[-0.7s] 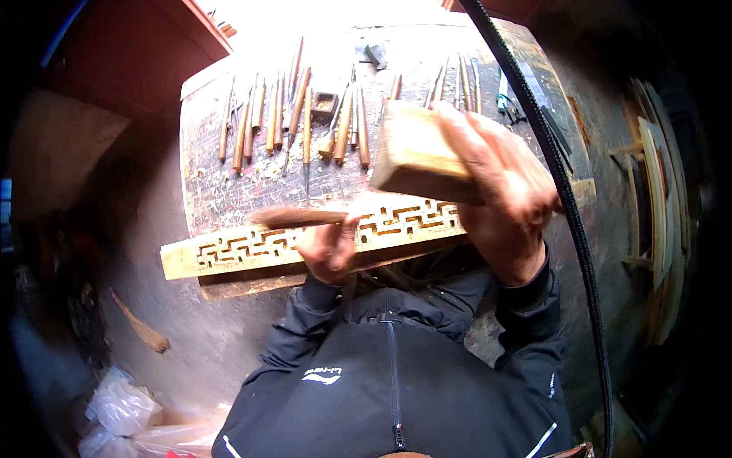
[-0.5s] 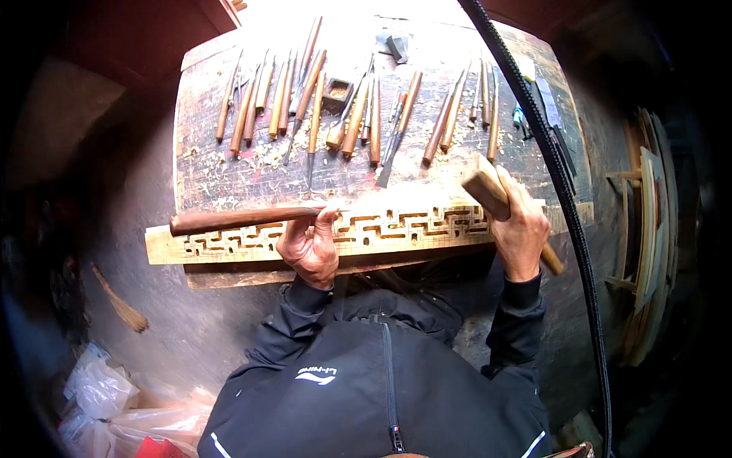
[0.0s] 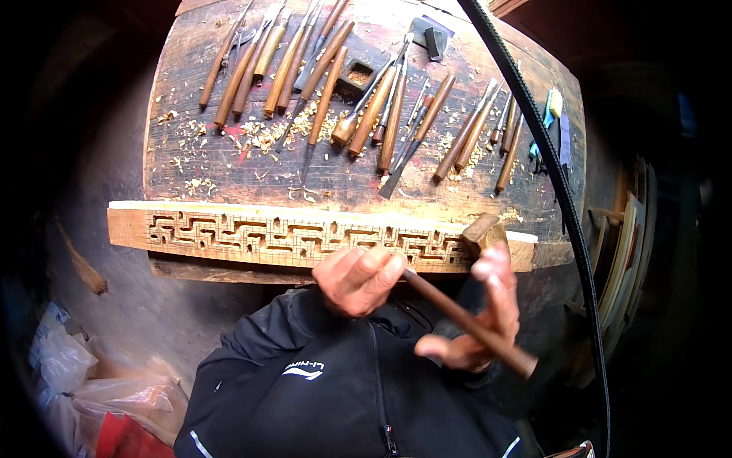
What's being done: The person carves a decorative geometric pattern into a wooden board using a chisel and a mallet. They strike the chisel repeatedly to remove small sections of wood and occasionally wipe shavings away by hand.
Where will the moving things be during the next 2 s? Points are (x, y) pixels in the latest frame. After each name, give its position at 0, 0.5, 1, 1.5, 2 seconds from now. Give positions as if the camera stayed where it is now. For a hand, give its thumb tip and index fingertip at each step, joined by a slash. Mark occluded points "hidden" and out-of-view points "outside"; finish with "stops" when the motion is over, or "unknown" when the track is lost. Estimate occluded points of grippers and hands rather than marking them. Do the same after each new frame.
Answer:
long chisel with dark wooden handle: (453, 311) (440, 277) (436, 273) (421, 265) (403, 256)
left hand: (389, 269)/(402, 256) (398, 269)/(411, 244) (397, 266)/(408, 242) (398, 262)/(400, 240) (391, 258)/(391, 239)
right hand: (419, 344)/(472, 274) (535, 337)/(479, 328) (557, 311)/(486, 318) (526, 297)/(466, 312) (469, 280)/(430, 306)

